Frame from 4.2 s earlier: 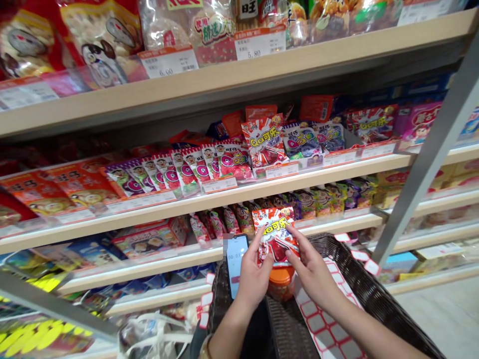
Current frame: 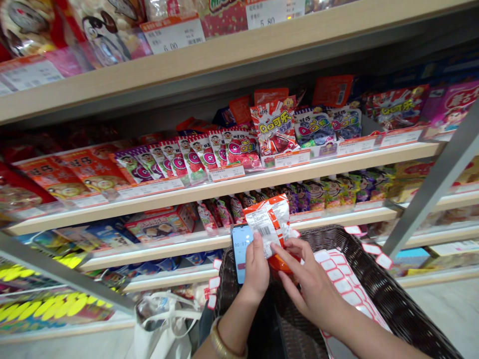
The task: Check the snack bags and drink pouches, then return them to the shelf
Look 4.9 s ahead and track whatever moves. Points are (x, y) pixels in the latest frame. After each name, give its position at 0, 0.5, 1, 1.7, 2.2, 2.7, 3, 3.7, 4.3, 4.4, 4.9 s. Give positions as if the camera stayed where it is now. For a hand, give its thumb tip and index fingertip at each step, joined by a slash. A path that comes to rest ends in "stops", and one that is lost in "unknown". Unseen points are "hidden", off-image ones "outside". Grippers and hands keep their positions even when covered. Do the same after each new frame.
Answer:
red QQ cola candy bag: (269, 225) (270, 226) (269, 226) (311, 194) (363, 98) (349, 111) (350, 114) (349, 119) stops
red QQ cola candy bag: (395, 108) (395, 108) (395, 108) (395, 108) (395, 108) (395, 108) (395, 108) (389, 101) (460, 55) (428, 78) (290, 196)
left hand: (256, 231)/(273, 232) (257, 231)/(278, 235) (257, 232)/(277, 235) (301, 236)/(299, 211) (347, 131)/(361, 113) (340, 122)/(338, 125) (347, 127)/(331, 138) (389, 123)/(384, 121) (425, 90)/(441, 53) (410, 114)/(411, 78) (286, 211)/(280, 199)
right hand: (286, 271)/(272, 246) (286, 271)/(272, 246) (286, 272)/(272, 247) (326, 224)/(319, 205) (379, 116)/(367, 114) (371, 122)/(364, 125) (368, 127)/(365, 126) (389, 120)/(396, 114) (429, 107)/(457, 63) (425, 123)/(443, 80) (303, 206)/(297, 203)

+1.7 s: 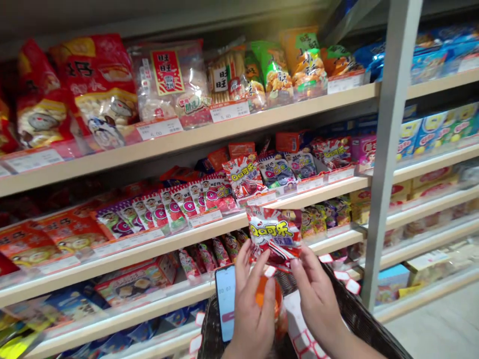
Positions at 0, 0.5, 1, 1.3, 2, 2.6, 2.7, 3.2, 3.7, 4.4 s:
red QQ cola candy bag: (275, 236) (304, 155) (302, 158) (304, 160) (304, 164) stops
red QQ cola candy bag: (332, 154) (332, 154) (332, 154) (332, 154) (330, 148) (347, 134) (330, 151) (263, 237) (256, 259) (259, 260)
left hand: (271, 278)/(269, 252) (299, 178)/(306, 164) (298, 167)/(298, 167) (304, 170)/(295, 177) (334, 164)/(332, 162) (334, 155)/(337, 134) (325, 175)/(321, 151) (259, 254)/(256, 239) (252, 267)/(256, 259) (261, 278)/(257, 258)
right hand: (291, 263)/(285, 244) (320, 164)/(314, 161) (321, 164)/(318, 166) (321, 167)/(319, 166) (334, 162)/(338, 156) (342, 163)/(348, 138) (338, 178)/(340, 152) (272, 246)/(271, 242) (266, 266)/(265, 260) (268, 269)/(266, 262)

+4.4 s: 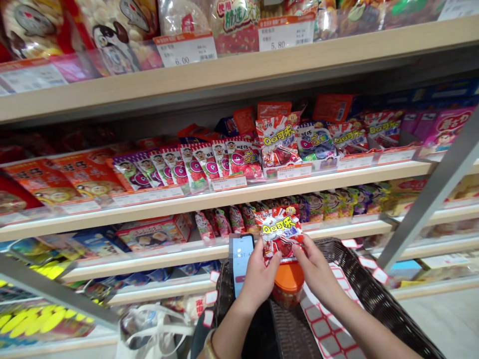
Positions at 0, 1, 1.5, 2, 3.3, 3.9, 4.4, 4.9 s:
red QQ cola candy bag: (280, 233) (280, 234) (283, 233) (281, 237) (258, 238) stops
left hand: (282, 251)/(277, 231) (279, 252)/(255, 223) (279, 250)/(262, 224) (280, 257)/(272, 231) (245, 238)/(266, 231) stops
right hand: (291, 243)/(285, 236) (291, 243)/(285, 236) (288, 248)/(294, 238) (290, 258)/(292, 248) (279, 286)/(262, 272) stops

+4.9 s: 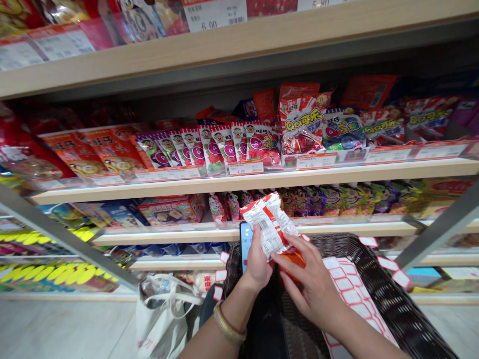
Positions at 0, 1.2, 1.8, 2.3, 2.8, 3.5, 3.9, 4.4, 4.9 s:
red QQ cola candy bag: (269, 226) (307, 215) (407, 99) (392, 113) (409, 111) (399, 116) stops
red QQ cola candy bag: (430, 118) (430, 118) (430, 118) (430, 118) (430, 118) (420, 107) (444, 98) outside (308, 221)
left hand: (257, 223)/(278, 218) (298, 250)/(289, 216) (379, 133)/(392, 106) (375, 131)/(374, 121) (396, 127)/(382, 131) (417, 131)/(410, 129) (419, 114)/(438, 94) (461, 146)/(469, 101) (298, 236)/(283, 213)
right hand: (288, 271)/(272, 256) (316, 242)/(315, 218) (404, 120)/(396, 121) (406, 127)/(396, 126) (426, 121)/(421, 115) (419, 129)/(416, 130) (453, 109)/(465, 83) outside (317, 237)/(307, 227)

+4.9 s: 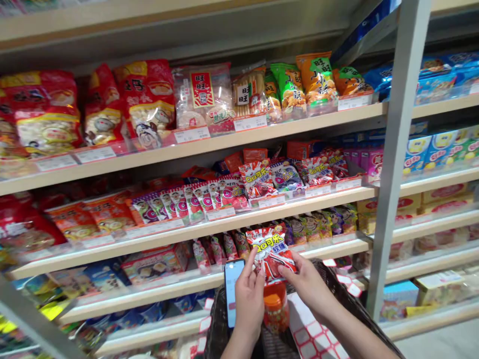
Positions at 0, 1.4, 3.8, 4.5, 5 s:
red QQ cola candy bag: (271, 252) (271, 264) (251, 263) (304, 210) (324, 160)
left hand: (264, 267)/(255, 248) (264, 274)/(261, 261) unknown
right hand: (275, 265)/(272, 258) (273, 280)/(280, 269) (265, 313)/(258, 284) (326, 219)/(322, 210) (329, 171)/(327, 168)

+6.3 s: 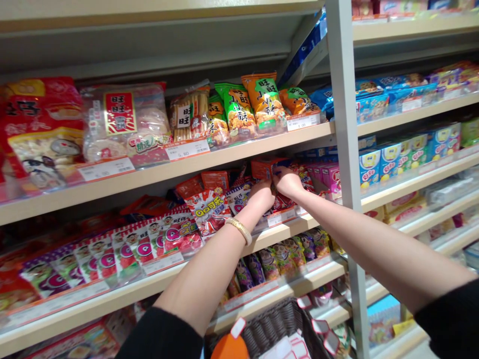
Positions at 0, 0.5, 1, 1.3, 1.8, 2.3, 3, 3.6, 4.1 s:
orange Ovaltine snack pouch: (264, 171) (266, 170) (283, 181) (287, 209) outside outside outside outside outside
right hand: (274, 176)/(272, 172) (275, 171)/(271, 171) (303, 174)/(299, 179) (329, 241)/(319, 234) outside outside outside outside outside

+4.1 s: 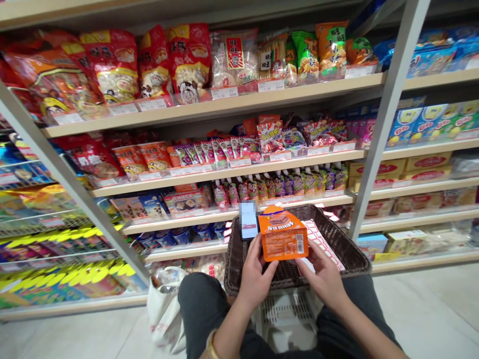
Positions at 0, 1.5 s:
left hand: (277, 259)/(263, 233) (275, 257)/(267, 254)

